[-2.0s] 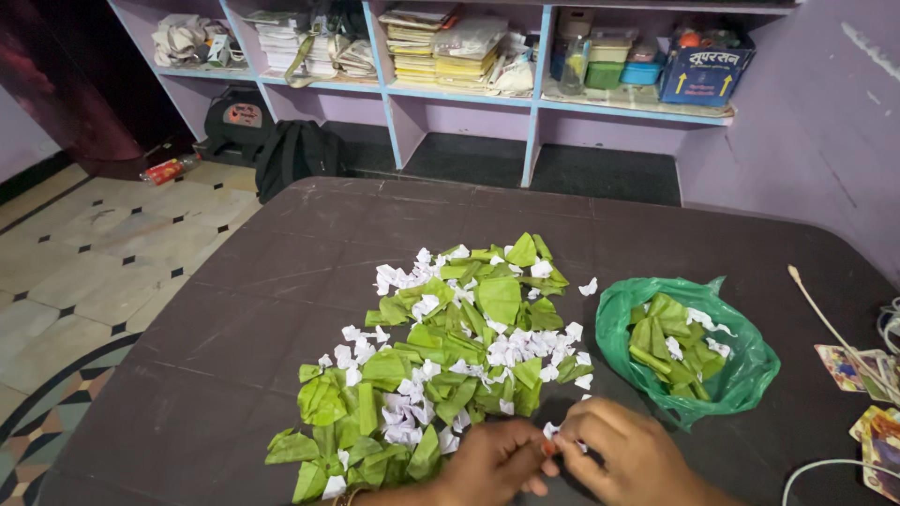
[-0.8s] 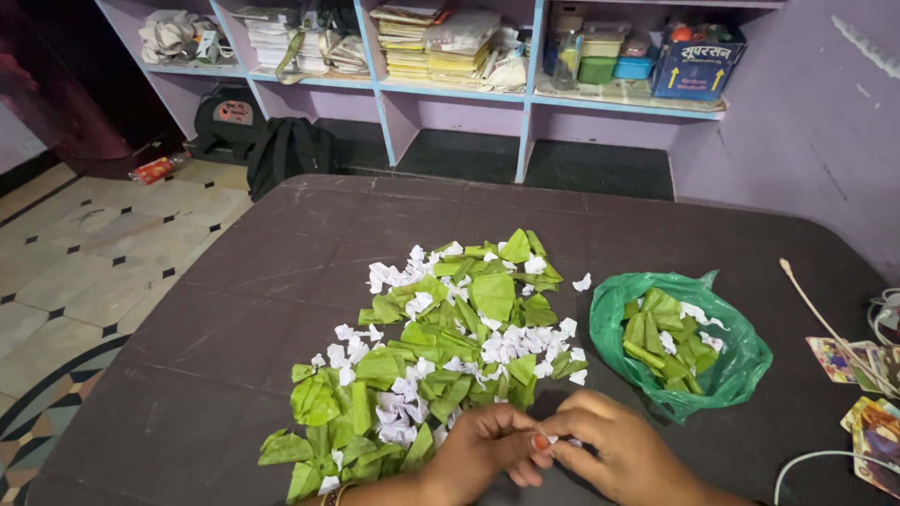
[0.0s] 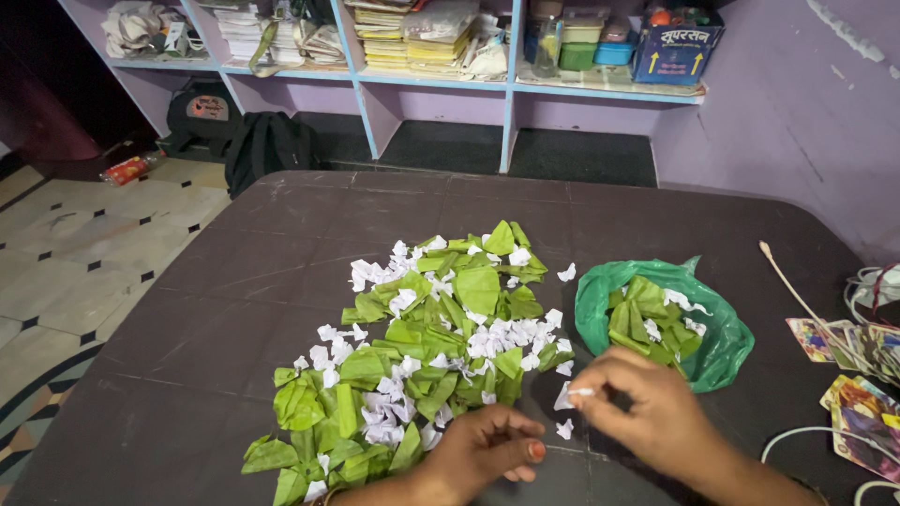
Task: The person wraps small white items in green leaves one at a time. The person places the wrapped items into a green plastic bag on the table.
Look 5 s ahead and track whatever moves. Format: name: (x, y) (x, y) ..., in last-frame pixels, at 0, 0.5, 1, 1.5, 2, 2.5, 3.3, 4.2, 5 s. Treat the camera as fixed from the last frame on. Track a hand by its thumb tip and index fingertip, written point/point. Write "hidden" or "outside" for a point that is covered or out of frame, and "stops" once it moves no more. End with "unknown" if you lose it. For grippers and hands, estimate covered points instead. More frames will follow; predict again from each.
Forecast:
small crumpled white paper: (581, 392) (682, 305) (697, 326) stops
small crumpled white paper: (564, 398) (564, 398) (564, 398) (566, 402) (543, 438) (533, 424) (526, 426) (568, 439) (625, 377)
left hand: (532, 452)/(536, 437) (536, 462)/(538, 431) (538, 453)/(536, 410) (540, 466)/(535, 417) (531, 438)/(536, 432) (524, 433)/(526, 430) (524, 433)/(530, 438) (523, 429)/(530, 447) (531, 448)/(531, 407)
right hand: (580, 405)/(579, 392) (689, 321)/(680, 295) (630, 368)/(630, 356) (572, 409)/(566, 397) (548, 440)/(542, 438) (541, 436)/(532, 420) (543, 432)/(532, 420) (542, 449)/(526, 419) (607, 385)/(599, 365)

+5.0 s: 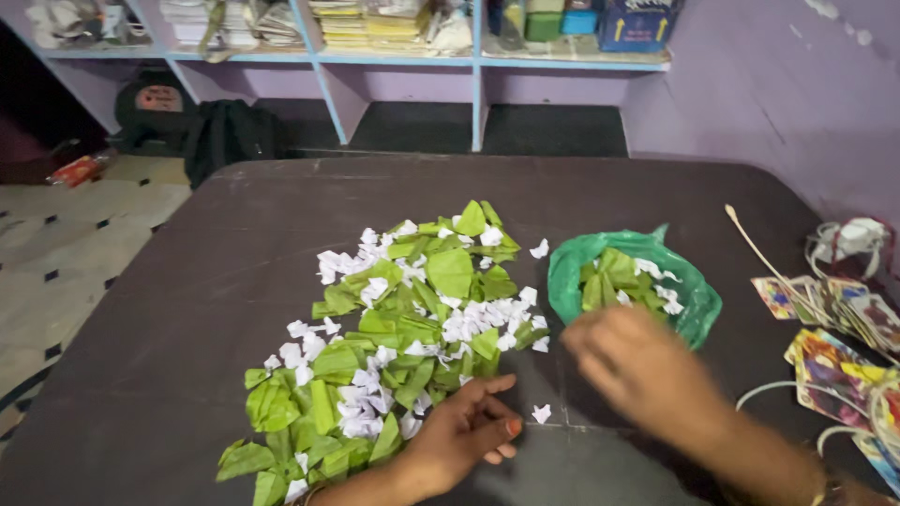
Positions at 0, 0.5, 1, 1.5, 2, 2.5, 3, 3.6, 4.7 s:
small crumpled white paper: (597, 349) (641, 294) (641, 294) (641, 294) (641, 294) (641, 294) (641, 294) hidden hidden
small crumpled white paper: (541, 413) (541, 413) (541, 413) (538, 418) (512, 404) (511, 421) (573, 342) hidden hidden
left hand: (512, 425)/(511, 384) (518, 434)/(521, 393) (520, 435)/(519, 390) (517, 439)/(520, 397) (506, 417)/(505, 419) (497, 419)/(502, 424) (506, 424)/(515, 401) stops
right hand: (582, 358)/(574, 339) (697, 272)/(687, 250) (583, 378)/(570, 361) (544, 426)/(539, 411) (522, 417)/(514, 403) (519, 431)/(505, 414) (577, 358)/(578, 336) (626, 327)/(627, 318) (655, 215)/(644, 206)

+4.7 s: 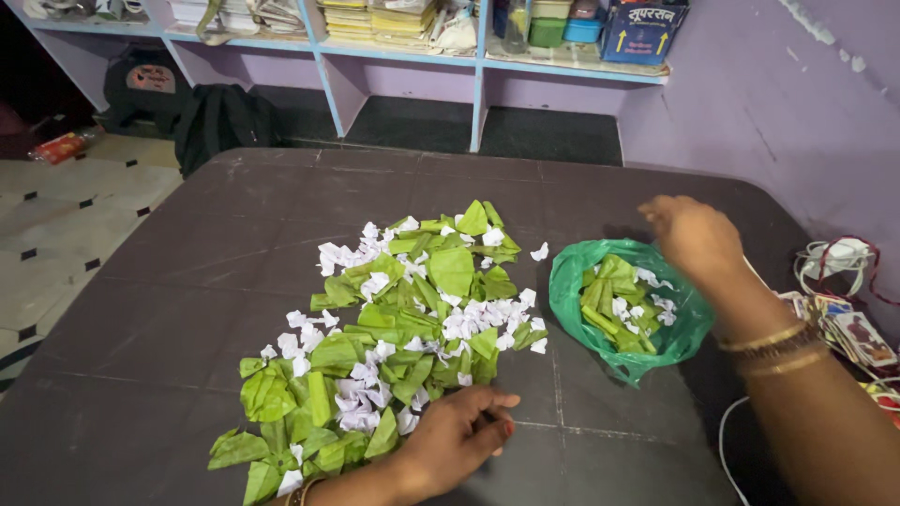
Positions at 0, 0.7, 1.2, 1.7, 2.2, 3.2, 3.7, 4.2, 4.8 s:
small crumpled white paper: (540, 253) (540, 253) (530, 260) (520, 268) (503, 389) (513, 392) (506, 386) (516, 408) (666, 303)
left hand: (508, 428)/(512, 403) (499, 428)/(510, 400) (497, 427)/(504, 400) (498, 430)/(506, 402) (493, 396)/(497, 395) (501, 404)/(504, 393) (495, 393)/(503, 395) (501, 412)/(506, 416) (511, 432)/(515, 425)
right hand: (657, 225)/(645, 215) (547, 232)/(540, 226) (521, 242)/(510, 239) (528, 270)/(515, 266) (515, 391)/(514, 387) (521, 399)/(516, 399) (520, 404)/(510, 371) (523, 413)/(524, 409) (683, 302)/(676, 290)

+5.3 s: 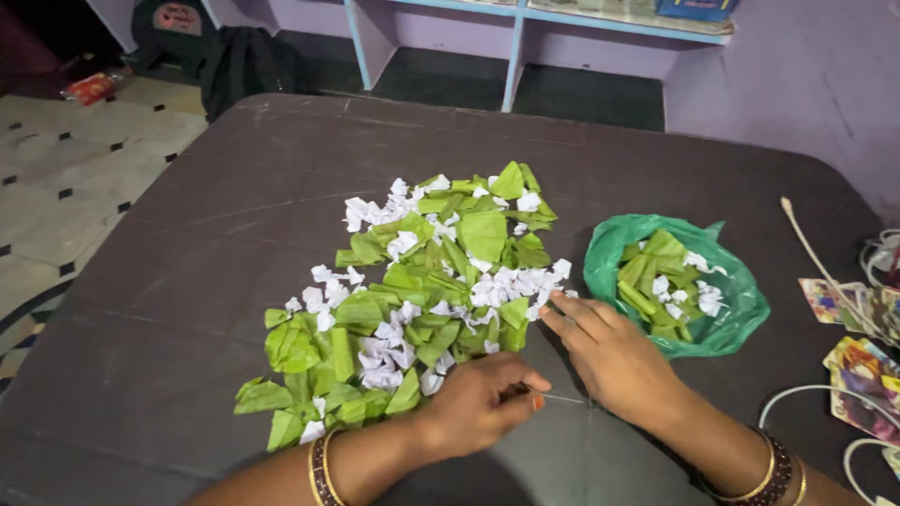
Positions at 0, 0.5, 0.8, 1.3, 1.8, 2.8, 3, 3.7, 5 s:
small folded green leaf: (551, 335) (543, 364) (538, 381) (538, 387) (529, 384) (531, 384) (531, 385) (533, 376) hidden
small crumpled white paper: (566, 342) (563, 373) (551, 393) stops
left hand: (537, 403)/(541, 386) (534, 396)/(533, 329) (530, 375)/(525, 371) (530, 378)/(528, 384) (522, 368)/(523, 381) (527, 375)/(523, 386) (532, 376)/(518, 392) (524, 369)/(519, 384) (524, 367)/(521, 379)
right hand: (572, 349)/(546, 309) (567, 363)/(559, 358) (548, 375)/(546, 361) (548, 377)/(545, 368) (548, 386)/(538, 369) (539, 377)/(542, 372) (538, 377)/(545, 375) (543, 372)/(541, 369) (549, 388)/(545, 376)

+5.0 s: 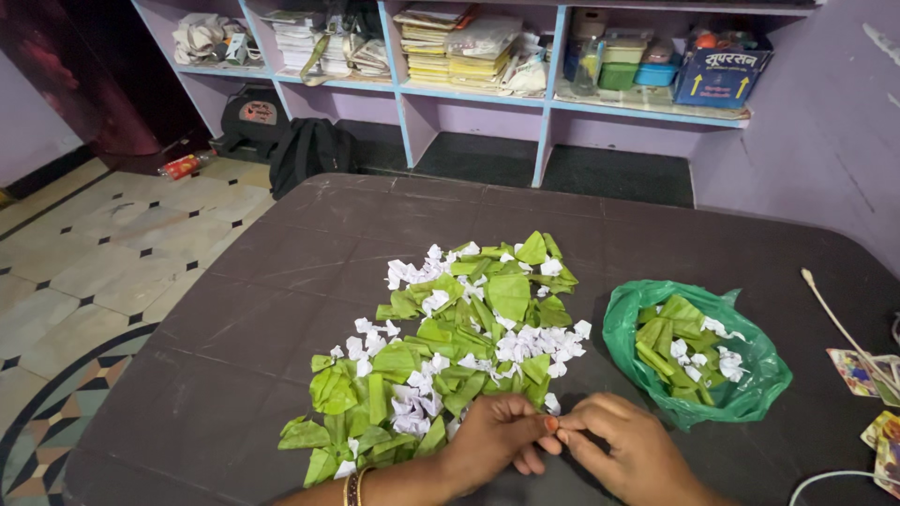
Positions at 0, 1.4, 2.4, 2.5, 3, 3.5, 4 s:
broad green leaf: (506, 297) (506, 297) (518, 300) (518, 293) (571, 439) (576, 446) (559, 441)
left hand: (547, 420)/(545, 432) (558, 461)/(564, 433) (511, 297)/(492, 296) (507, 296)/(497, 297) (549, 429)/(537, 428) (562, 422)/(561, 430) (553, 420)/(550, 422)
right hand: (572, 441)/(567, 429) (679, 354)/(665, 332) (569, 443)/(565, 418) (574, 439)/(569, 416) (581, 412)/(575, 427) (581, 414)/(577, 412) (573, 416)/(564, 415)

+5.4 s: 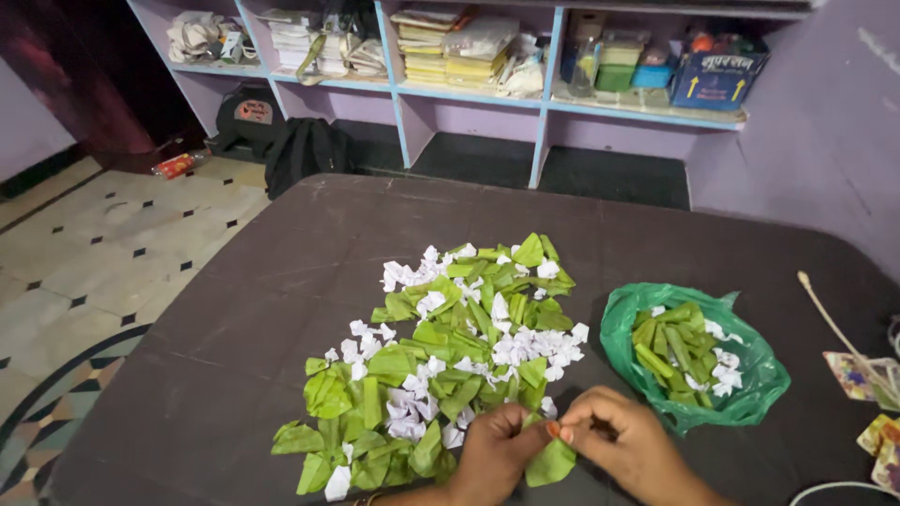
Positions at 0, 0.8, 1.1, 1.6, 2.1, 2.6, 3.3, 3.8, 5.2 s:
broad green leaf: (550, 454) (551, 452) (551, 451) (551, 444) (559, 440) (553, 425) (564, 426) hidden hidden
left hand: (550, 427)/(543, 441) (553, 429)/(548, 437) (552, 428)/(549, 441) (550, 428)/(548, 443) (552, 430)/(552, 444) (550, 423)/(553, 438) (545, 426)/(555, 436) (565, 453)/(572, 432) (550, 432)/(557, 427)
right hand: (569, 434)/(567, 426) (562, 434)/(568, 433) (574, 445)/(577, 432) (570, 441)/(571, 431) (580, 436)/(583, 429) (579, 434)/(576, 420) (573, 448)/(574, 428) (696, 359)/(700, 354) (570, 436)/(557, 409)

